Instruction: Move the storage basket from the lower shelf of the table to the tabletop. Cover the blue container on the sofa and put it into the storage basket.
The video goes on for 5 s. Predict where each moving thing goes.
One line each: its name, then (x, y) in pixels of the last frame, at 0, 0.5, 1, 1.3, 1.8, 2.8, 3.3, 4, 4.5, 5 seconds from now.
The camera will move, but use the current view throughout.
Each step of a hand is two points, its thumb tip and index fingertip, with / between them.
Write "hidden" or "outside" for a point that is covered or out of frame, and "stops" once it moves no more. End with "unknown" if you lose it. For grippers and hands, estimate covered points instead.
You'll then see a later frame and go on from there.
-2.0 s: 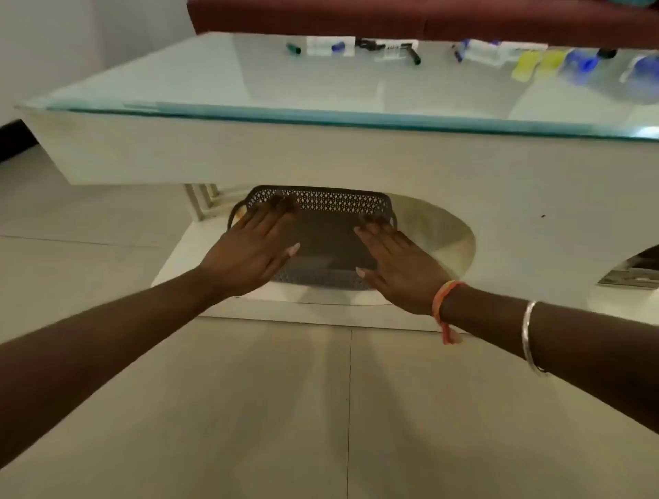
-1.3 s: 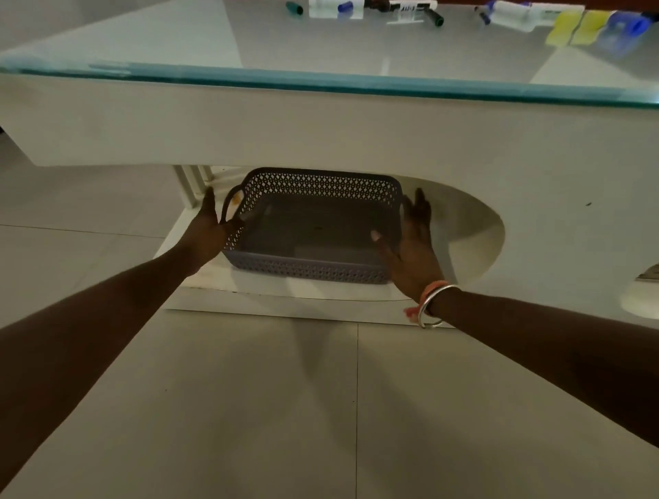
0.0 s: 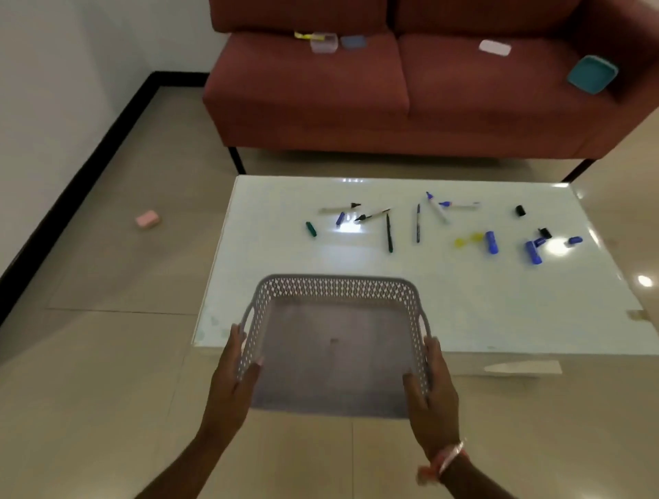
grey perforated storage basket: (335, 345) (341, 295) (340, 291) (341, 290) (344, 288) (344, 288) (344, 288) hidden hidden hidden
left hand: (259, 362)/(235, 325) (281, 315)/(263, 286) (288, 309)/(263, 284) (289, 307)/(263, 283) (336, 354)/(321, 318) (202, 449)/(200, 451) outside outside outside outside
right hand: (407, 373)/(429, 338) (403, 317)/(423, 295) (399, 308)/(423, 287) (399, 309)/(424, 288) (354, 360)/(360, 326) (259, 443)/(289, 384) outside/(39, 60) outside outside outside

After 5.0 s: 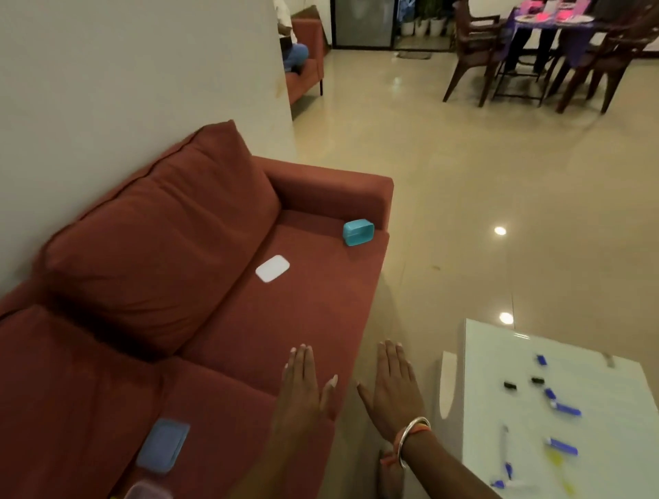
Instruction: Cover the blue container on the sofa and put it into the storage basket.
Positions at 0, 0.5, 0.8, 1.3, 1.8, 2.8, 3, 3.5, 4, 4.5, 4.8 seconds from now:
blue plastic container: (358, 233) (358, 233) (358, 233) (355, 226) (280, 255) (262, 281) (261, 275) (242, 238) (247, 222) (210, 269) (100, 448)
white rectangular lid: (273, 269) (273, 269) (273, 269) (273, 269) (273, 269) (253, 259) (255, 252) (245, 223) (245, 215) (208, 263) (92, 447)
left hand: (332, 375)/(307, 364) (339, 242)/(317, 247) (341, 221)/(326, 228) (333, 221)/(320, 225) (268, 246)/(278, 248) (246, 267)/(254, 265) (245, 259)/(255, 257) (234, 218)/(241, 230) (220, 208)/(237, 226) (161, 269)/(195, 268) outside/(76, 470)
right hand: (358, 377)/(380, 344) (353, 246)/(362, 230) (344, 223)/(351, 210) (343, 220)/(347, 226) (286, 245)/(280, 249) (250, 256)/(249, 257) (252, 251)/(246, 250) (244, 217)/(234, 212) (232, 186)/(243, 209) (178, 240)/(194, 262) (28, 418)/(79, 443)

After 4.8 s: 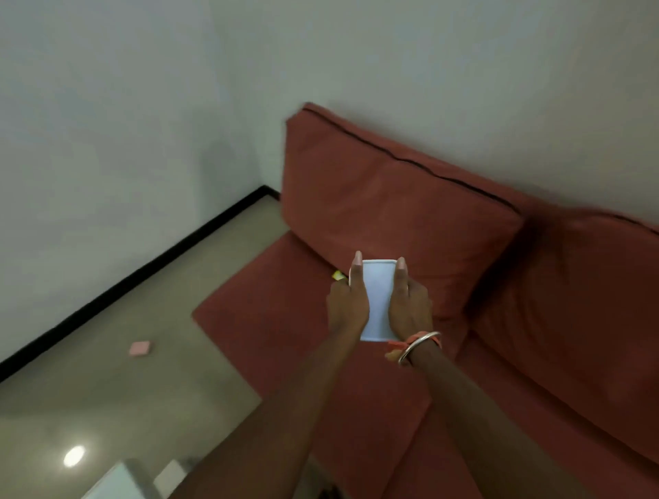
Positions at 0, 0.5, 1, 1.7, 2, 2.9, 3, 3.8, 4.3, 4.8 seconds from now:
blue plastic container: (378, 302) (121, 270) outside outside outside hidden outside outside outside outside
white rectangular lid: (378, 299) (105, 264) outside outside outside hidden hidden outside outside outside
left hand: (356, 253)/(367, 290) (40, 235)/(97, 266) outside outside unknown
right hand: (404, 260)/(383, 290) (94, 219)/(106, 254) outside outside outside unknown

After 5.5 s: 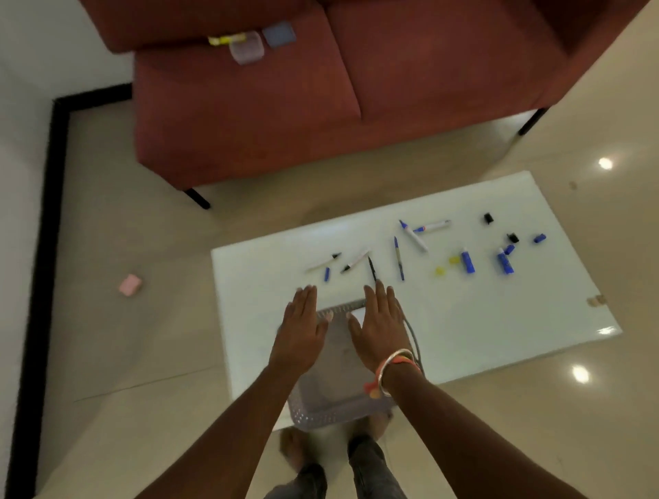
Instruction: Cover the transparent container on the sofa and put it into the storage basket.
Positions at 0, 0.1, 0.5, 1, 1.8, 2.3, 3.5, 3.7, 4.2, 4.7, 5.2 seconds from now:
yellow sachet: (227, 39) (227, 39) (227, 39) (227, 39) (227, 39) (227, 39) (240, 29) (246, 39) (247, 45) (249, 39) (245, 36)
left hand: (321, 312)/(307, 284) (285, 309)/(268, 280) (31, 343)/(60, 294) outside outside/(132, 1) outside (233, 40)/(232, 40) (239, 50)/(240, 47) (236, 46)/(239, 40) (234, 48)/(238, 45) (223, 37)/(225, 39)
right hand: (348, 310)/(368, 281) (318, 305)/(340, 271) (99, 315)/(145, 270) outside/(44, 189) (145, 4)/outside outside (240, 23)/(242, 18) (248, 36)/(248, 31) (257, 41)/(256, 45) (268, 31)/(276, 27) (261, 21)/(287, 11)

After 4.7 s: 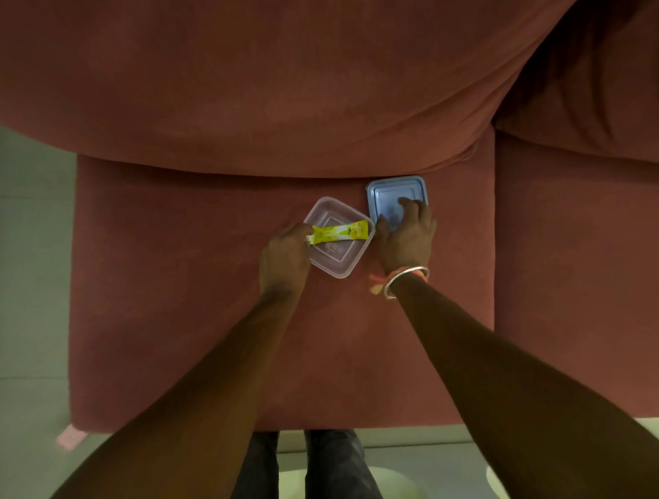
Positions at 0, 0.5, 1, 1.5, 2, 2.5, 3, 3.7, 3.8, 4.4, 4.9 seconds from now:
transparent square container: (337, 238) (334, 235) (328, 237) (328, 241) (325, 243) outside hidden hidden hidden hidden hidden
blue-grey square lid: (397, 203) (415, 200) (337, 226) (331, 233) (326, 235) outside hidden hidden hidden hidden hidden
left hand: (302, 242)/(311, 232) (284, 226)/(286, 225) (302, 227)/(304, 224) (300, 219)/(291, 230) (277, 213)/(279, 236) outside unknown
right hand: (382, 218)/(400, 204) (376, 208)/(440, 191) (330, 228)/(377, 219) (340, 223)/(364, 229) (365, 203)/(354, 243) outside unknown

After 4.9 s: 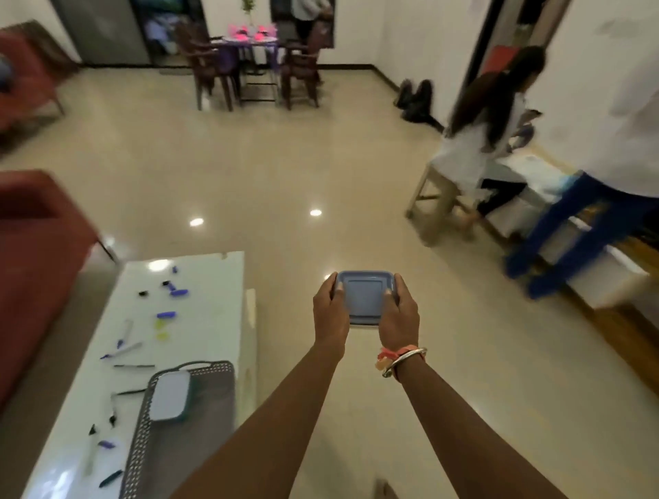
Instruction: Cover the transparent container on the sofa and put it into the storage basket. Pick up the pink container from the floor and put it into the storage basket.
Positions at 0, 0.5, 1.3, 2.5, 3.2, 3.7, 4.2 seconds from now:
transparent square container: (364, 300) (191, 327) (206, 390) (207, 387) hidden hidden hidden
blue-grey square lid: (364, 297) (189, 325) (204, 390) (205, 388) hidden hidden hidden
left hand: (332, 281)/(339, 272) (162, 337)/(153, 336) (198, 397)/(192, 411) (206, 396)/(201, 409) outside unknown
right hand: (385, 287)/(391, 272) (200, 303)/(195, 292) (201, 378)/(195, 376) (210, 373)/(194, 376) outside outside unknown

